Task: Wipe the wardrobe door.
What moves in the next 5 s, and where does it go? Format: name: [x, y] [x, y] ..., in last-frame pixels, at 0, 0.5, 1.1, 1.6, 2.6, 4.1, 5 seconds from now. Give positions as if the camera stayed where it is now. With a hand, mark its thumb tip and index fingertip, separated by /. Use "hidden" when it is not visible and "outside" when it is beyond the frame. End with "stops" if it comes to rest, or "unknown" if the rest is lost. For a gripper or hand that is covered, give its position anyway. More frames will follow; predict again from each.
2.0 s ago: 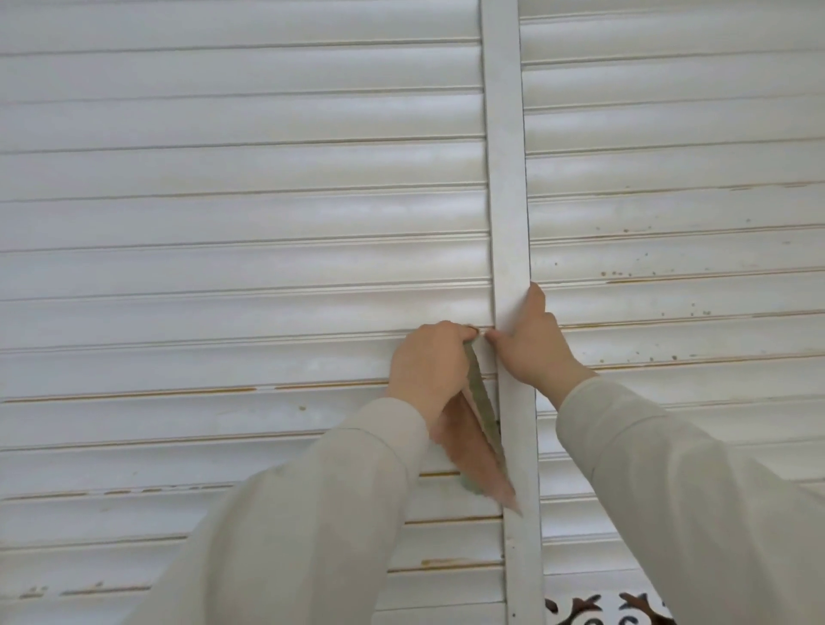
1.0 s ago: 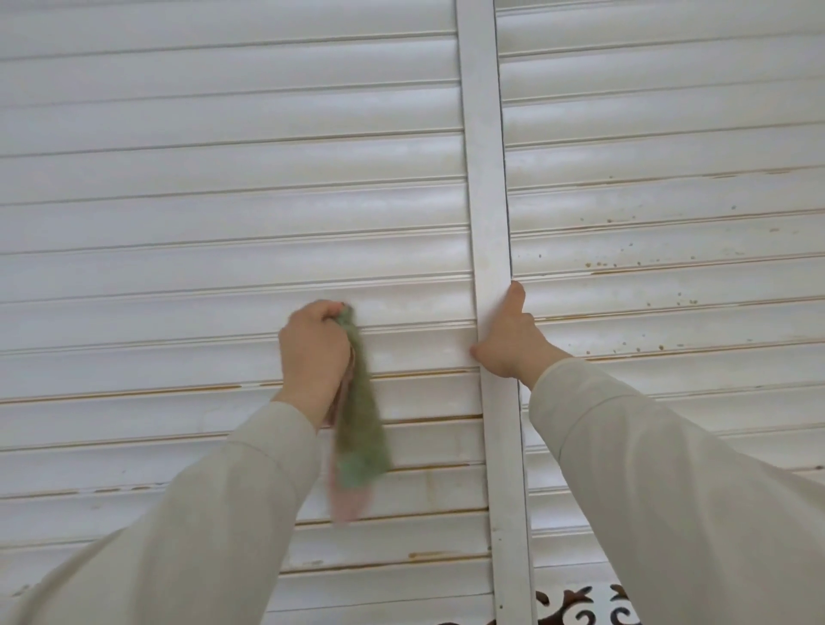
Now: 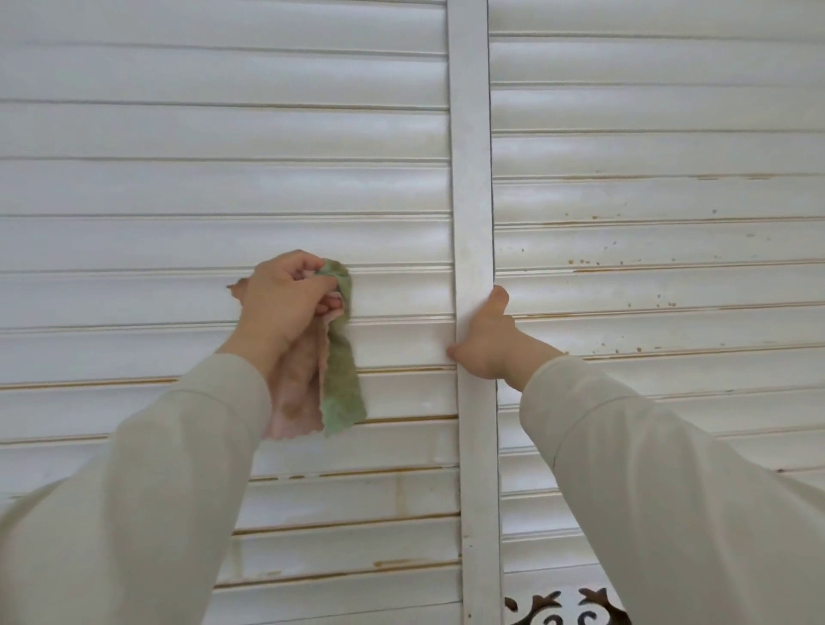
green and pink cleaning cloth: [320, 354] [355, 338] [359, 378] [79, 382] outside outside outside
left hand: [331, 283]/[333, 277] [371, 272]/[372, 268] [385, 296]/[390, 301] [99, 294]/[108, 298] outside outside outside
right hand: [455, 346]/[499, 289] [445, 349]/[493, 294] [442, 348]/[487, 314] [148, 303]/[168, 248] outside/[53, 224] outside/[53, 262] [1, 336]/[45, 262]

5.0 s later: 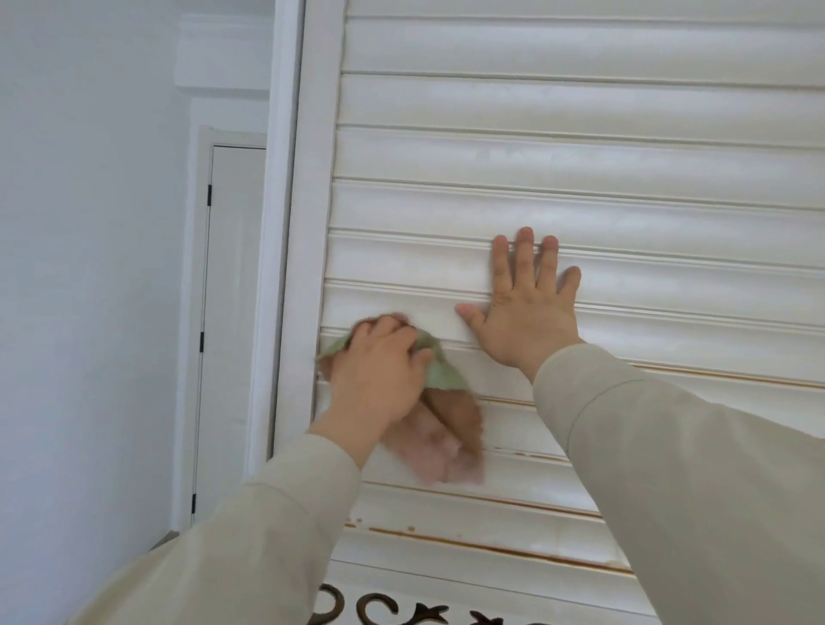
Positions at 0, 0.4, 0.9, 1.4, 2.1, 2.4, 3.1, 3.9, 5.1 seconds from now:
green and pink cleaning cloth: [432, 397] [477, 410] [480, 379] [474, 382] [640, 412] [587, 431] [625, 404] [754, 418] outside
left hand: [422, 351]/[415, 346] [467, 359]/[468, 351] [519, 382]/[517, 368] [558, 397]/[563, 376] [651, 403]/[643, 383] [578, 392]/[581, 363] [722, 404]/[716, 389] outside outside
right hand: [461, 299]/[503, 234] [478, 317]/[506, 235] [539, 313]/[507, 250] [591, 310]/[605, 240] [639, 303]/[613, 253] [659, 309]/[631, 262] [805, 337]/[768, 286] outside outside

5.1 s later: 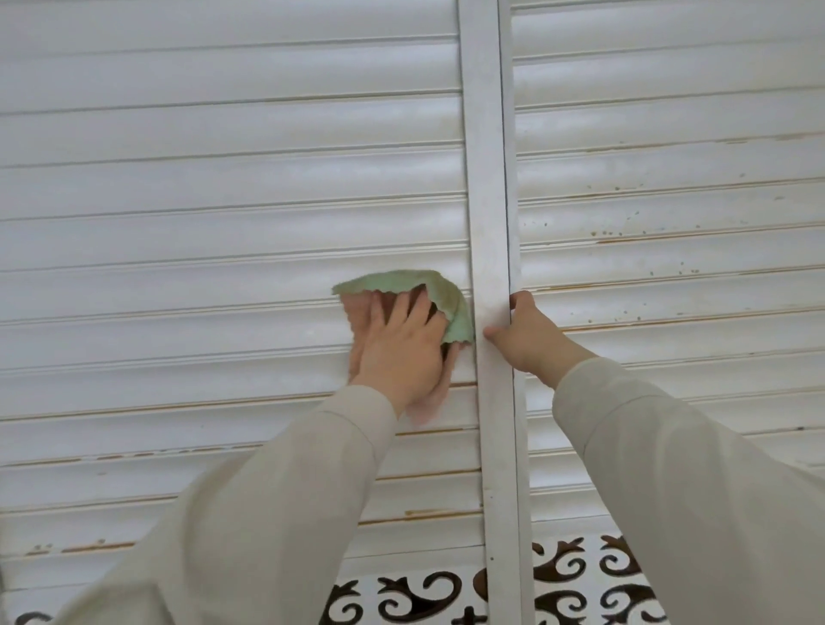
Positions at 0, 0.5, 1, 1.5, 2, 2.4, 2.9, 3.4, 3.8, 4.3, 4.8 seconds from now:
green and pink cleaning cloth: [410, 309] [388, 339] [431, 348] [280, 358] [75, 371] [46, 371] [21, 403] [37, 467] [74, 471] [66, 477] [47, 457]
left hand: [451, 345]/[443, 314] [409, 361]/[400, 323] [449, 367]/[448, 327] [295, 388]/[293, 352] [98, 383]/[81, 341] [70, 380]/[53, 343] [24, 424]/[30, 374] [16, 464]/[17, 443] [60, 467]/[65, 434] [53, 459]/[68, 428] [42, 461]/[59, 435]
right hand: [486, 325]/[504, 307] [487, 326]/[506, 318] [485, 330]/[509, 315] [286, 299]/[310, 267] [160, 311]/[189, 270] [106, 332]/[152, 273] [113, 339]/[155, 285] [110, 349]/[155, 294] stops

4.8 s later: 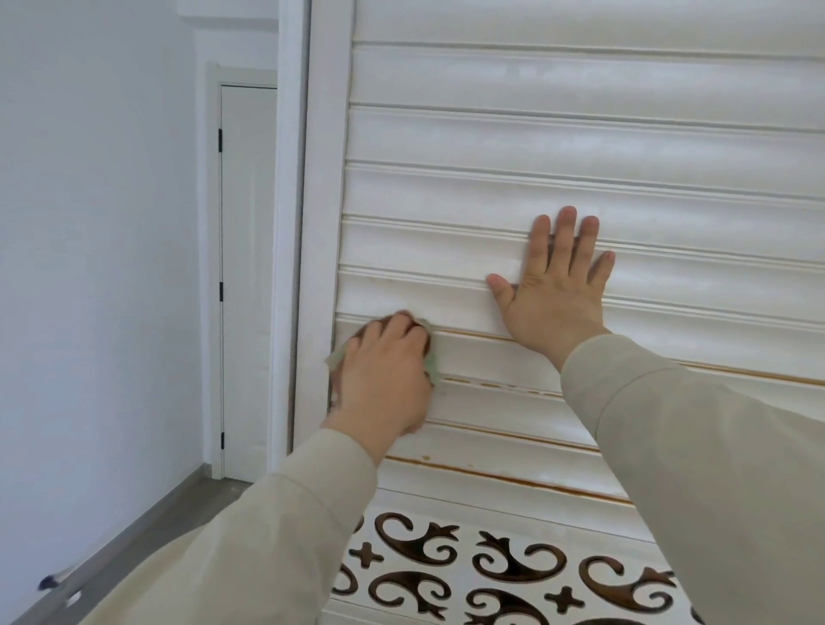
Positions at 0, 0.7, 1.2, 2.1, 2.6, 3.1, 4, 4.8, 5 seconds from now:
green and pink cleaning cloth: [412, 367] [522, 386] [366, 378] [512, 362] [490, 358] [489, 384] [542, 370] [438, 366] [392, 337]
left hand: [414, 370]/[418, 347] [523, 389]/[525, 361] [448, 373]/[448, 349] [512, 346]/[502, 305] [458, 311]/[451, 305] [470, 352]/[466, 344] [553, 395]/[536, 339] [421, 312]/[439, 310] [372, 279]/[380, 289]
right hand: [495, 271]/[546, 218] [521, 303]/[539, 218] [537, 327]/[533, 252] [529, 310]/[537, 266] [521, 308]/[520, 323] [578, 301]/[571, 293] [576, 304]/[622, 244] [426, 309]/[433, 281] [436, 290]/[426, 298]

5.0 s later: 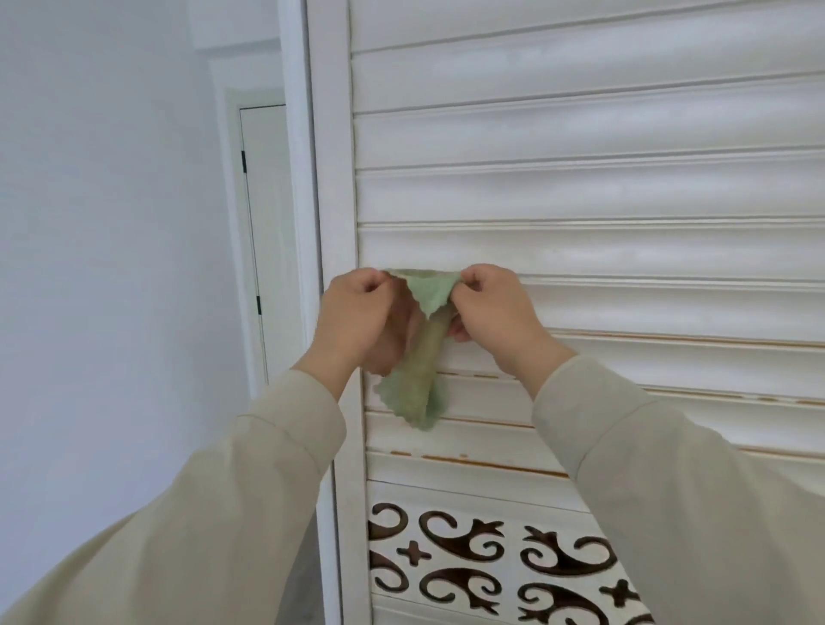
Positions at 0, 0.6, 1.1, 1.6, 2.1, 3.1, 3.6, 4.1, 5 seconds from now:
green and pink cleaning cloth: [416, 338] [462, 343] [419, 322] [429, 294] [363, 321] [401, 319] [415, 327] [418, 340] [627, 344]
white louvered sliding wardrobe door: [599, 277] [608, 282] [614, 282] [601, 285] [604, 289] [620, 275] [625, 274] [617, 276] [617, 276]
left hand: [392, 283]/[400, 292] [363, 287]/[357, 260] [335, 273]/[355, 296] [317, 272]/[339, 296] [321, 273]/[340, 298] [317, 275]/[333, 305] [321, 277]/[337, 305] [428, 215]/[417, 173] [535, 199]/[528, 150]
right hand: [456, 287]/[447, 296] [479, 268]/[495, 300] [424, 257]/[423, 264] [421, 283]/[436, 257] [368, 273]/[380, 245] [420, 296]/[436, 251] [435, 304]/[442, 256] [430, 311]/[431, 267] [652, 304]/[677, 278]

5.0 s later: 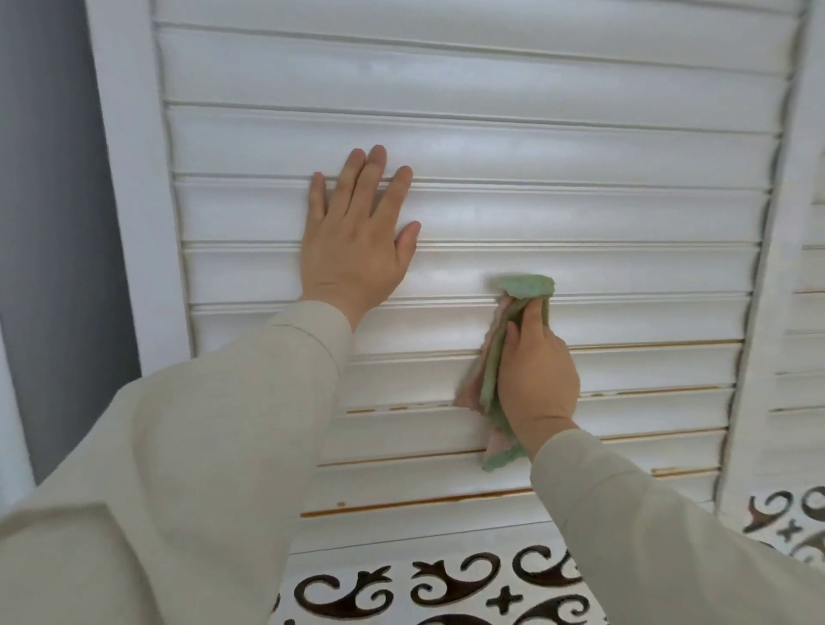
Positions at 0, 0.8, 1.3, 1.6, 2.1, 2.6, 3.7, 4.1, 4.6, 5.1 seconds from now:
green and pink cleaning cloth: [500, 361] [497, 396] [477, 405] [480, 377] [469, 385] [454, 391] [682, 370] [718, 367] [720, 361] [762, 306]
left hand: [406, 220]/[395, 169] [398, 222]/[386, 172] [398, 224]/[385, 174] [399, 225]/[387, 174] [399, 227]/[386, 176] [395, 227]/[383, 175] [563, 263]/[548, 225] [569, 262]/[555, 233] stops
right hand: [517, 321]/[533, 295] [498, 370]/[502, 370] [483, 368]/[484, 360] [434, 362]/[447, 371] [474, 370]/[477, 361] [469, 367]/[464, 360] [669, 371]/[667, 358] [739, 364]/[720, 355] [725, 365]/[719, 356] [695, 311]/[734, 285]

